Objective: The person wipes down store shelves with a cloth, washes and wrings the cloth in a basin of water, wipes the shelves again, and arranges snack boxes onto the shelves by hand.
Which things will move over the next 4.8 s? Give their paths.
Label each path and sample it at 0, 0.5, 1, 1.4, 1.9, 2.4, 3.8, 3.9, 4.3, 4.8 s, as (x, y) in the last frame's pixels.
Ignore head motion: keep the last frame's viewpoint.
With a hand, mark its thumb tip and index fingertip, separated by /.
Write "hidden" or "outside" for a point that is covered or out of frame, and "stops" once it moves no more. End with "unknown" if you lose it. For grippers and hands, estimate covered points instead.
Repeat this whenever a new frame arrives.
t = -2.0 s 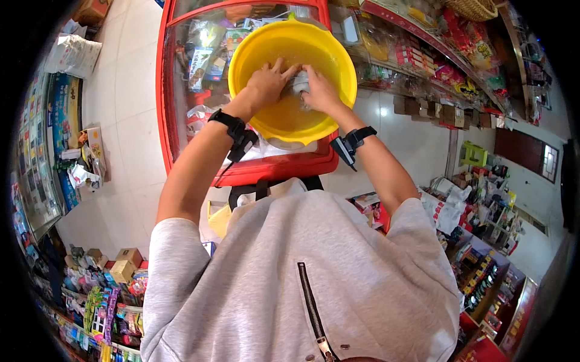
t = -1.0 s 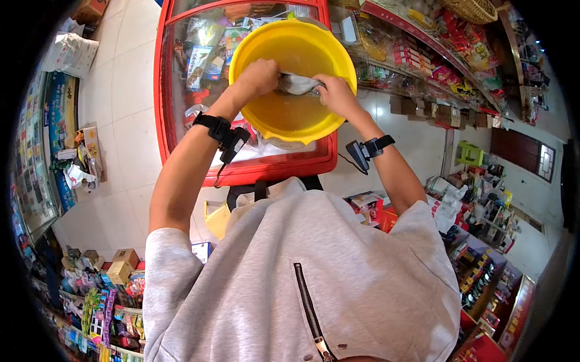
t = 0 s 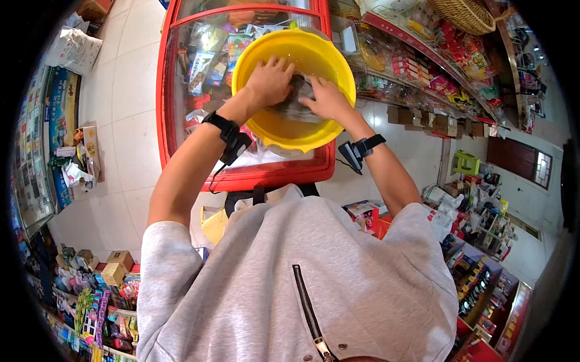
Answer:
left hand: (289, 81)/(295, 61) (279, 98)/(282, 86) (287, 97)/(289, 82) (293, 94)/(294, 89) (293, 90)/(294, 79) (291, 94)/(290, 91) (291, 97)/(289, 97) (294, 97)/(292, 96) stops
right hand: (305, 98)/(315, 76) (301, 103)/(298, 89) (308, 105)/(302, 88) (307, 101)/(301, 90) (311, 99)/(305, 84) (307, 101)/(307, 98) stops

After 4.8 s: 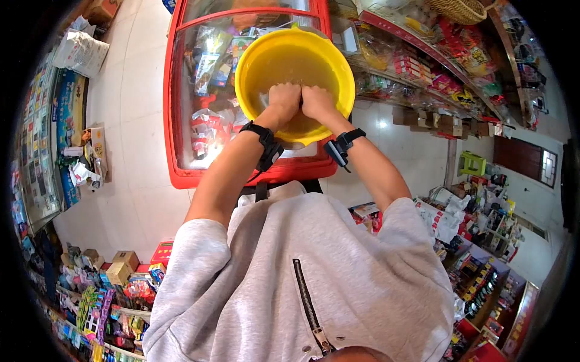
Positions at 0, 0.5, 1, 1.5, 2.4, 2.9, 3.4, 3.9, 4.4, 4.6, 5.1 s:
left hand: (298, 94)/(297, 92) (296, 98)/(295, 93) (296, 98)/(294, 96) (295, 99)/(294, 96) (294, 98)/(292, 98) (294, 99)/(293, 99) (300, 100)/(297, 101) (298, 99)/(298, 94) (297, 98)/(287, 86) (305, 84)/(306, 87) (295, 91)/(297, 77)
right hand: (311, 99)/(310, 96) (310, 107)/(310, 102) (312, 102)/(311, 100) (310, 99)/(310, 97) (308, 102)/(306, 99) (306, 105)/(304, 102) (309, 107)/(309, 104) (312, 102)/(311, 100) (313, 96)/(315, 86) (302, 87)/(297, 84) (301, 102)/(300, 96)

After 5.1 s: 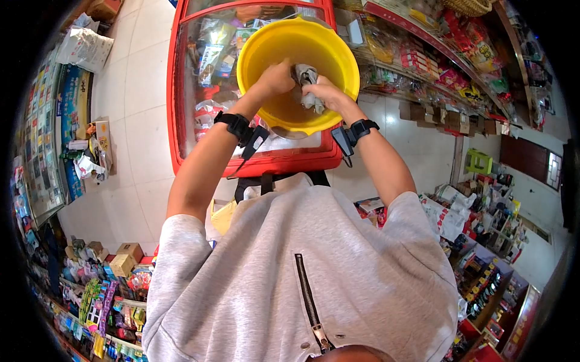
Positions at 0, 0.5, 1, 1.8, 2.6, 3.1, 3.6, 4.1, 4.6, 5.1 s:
gray cleaning cloth: (307, 85) (300, 85) (301, 81) (302, 79) (301, 79) (310, 82) (308, 69) (315, 71) (318, 90) (313, 75)
left hand: (298, 80)/(301, 67) (292, 82)/(305, 63) (296, 81)/(304, 62) (298, 83)/(301, 68) (294, 78)/(293, 79) (305, 84)/(303, 78) (309, 79)/(308, 54) (305, 93)/(310, 56) (309, 103)/(344, 96) (303, 83)/(314, 69)
right hand: (304, 92)/(303, 86) (295, 91)/(295, 68) (300, 92)/(297, 81) (309, 85)/(308, 66) (309, 86)/(310, 83) (313, 86)/(313, 82) (314, 73)/(310, 61) (301, 72)/(302, 64) (302, 100)/(300, 101) (303, 91)/(308, 84)

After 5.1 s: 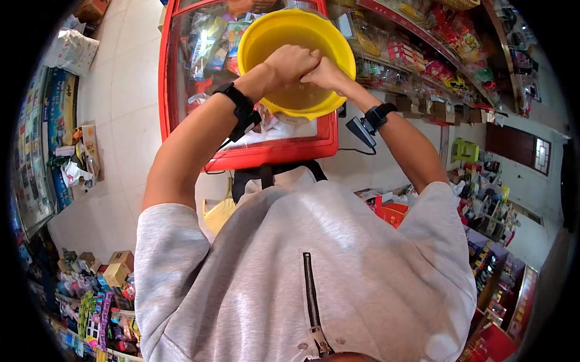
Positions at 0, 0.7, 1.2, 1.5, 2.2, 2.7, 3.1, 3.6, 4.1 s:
gray cleaning cloth: (314, 62) (308, 75) (313, 60) (315, 60) (320, 61) (324, 62) (345, 89) (173, 267) (159, 319)
left hand: (305, 69)/(316, 56) (301, 75)/(321, 57) (310, 69)/(316, 57) (310, 68)/(316, 55) (322, 61)/(324, 55) (323, 73)/(324, 66) (317, 114)/(314, 91) (168, 267)/(165, 251) (158, 326)/(160, 317)
right hand: (304, 78)/(308, 72) (299, 92)/(301, 67) (308, 74)/(311, 67) (317, 69)/(321, 63) (345, 44)/(333, 43) (325, 67)/(324, 56) (340, 114)/(338, 96) (189, 281)/(158, 253) (143, 311)/(144, 306)

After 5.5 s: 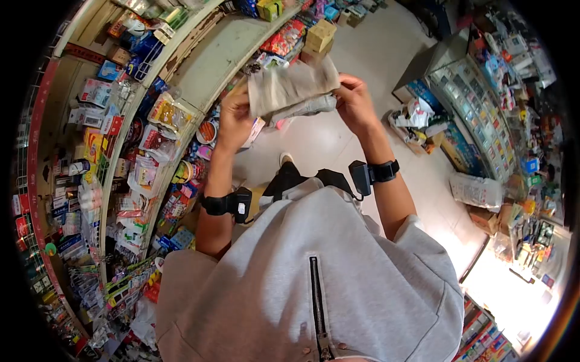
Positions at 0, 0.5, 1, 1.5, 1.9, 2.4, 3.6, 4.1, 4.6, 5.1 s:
gray cleaning cloth: (293, 89) (243, 52) (272, 41) (273, 56) (262, 67) (249, 55) (227, 30) (220, 35) (188, 86) (221, 56)
left hand: (272, 110)/(274, 94) (224, 53)/(232, 47) (251, 49)/(255, 34) (255, 56)/(257, 66) (247, 71)/(251, 73) (242, 56)/(237, 58) (243, 55)/(236, 57) (244, 55)/(237, 57) (243, 59)/(237, 59) (223, 87)/(214, 87)
right hand: (332, 86)/(327, 83) (293, 16)/(278, 27) (290, 35)/(283, 31) (277, 33)/(275, 39) (266, 50)/(264, 49) (252, 44)/(251, 41) (230, 36)/(222, 28) (221, 44)/(217, 38) (195, 88)/(183, 85) (237, 56)/(232, 56)

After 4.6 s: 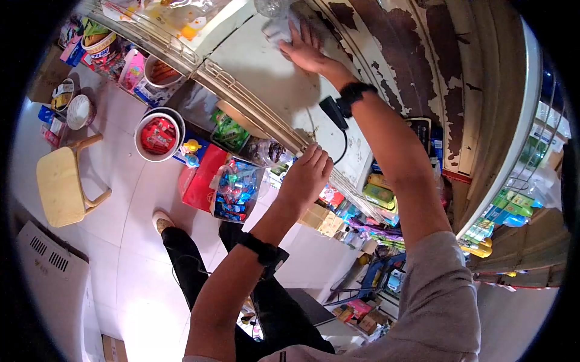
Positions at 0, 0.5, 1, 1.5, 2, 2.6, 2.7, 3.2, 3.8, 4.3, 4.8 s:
gray cleaning cloth: (288, 31) (329, 103) (268, 71) (341, 139) (347, 154) (372, 108) (371, 110) (379, 198) outside outside outside
left hand: (327, 174)/(328, 160) (270, 134)/(273, 108) (251, 128)/(266, 100) (248, 125)/(268, 102) (249, 127)/(270, 99) (253, 125)/(270, 98) (252, 126)/(268, 97) (260, 293)/(251, 267) outside outside outside/(317, 352)
right hand: (278, 44)/(294, 20) (323, 136)/(321, 123) (272, 106)/(257, 82) (343, 166)/(341, 144) (348, 176)/(354, 151) (370, 124)/(371, 111) (367, 124)/(371, 111) (401, 213)/(396, 190) outside outside outside/(315, 361)

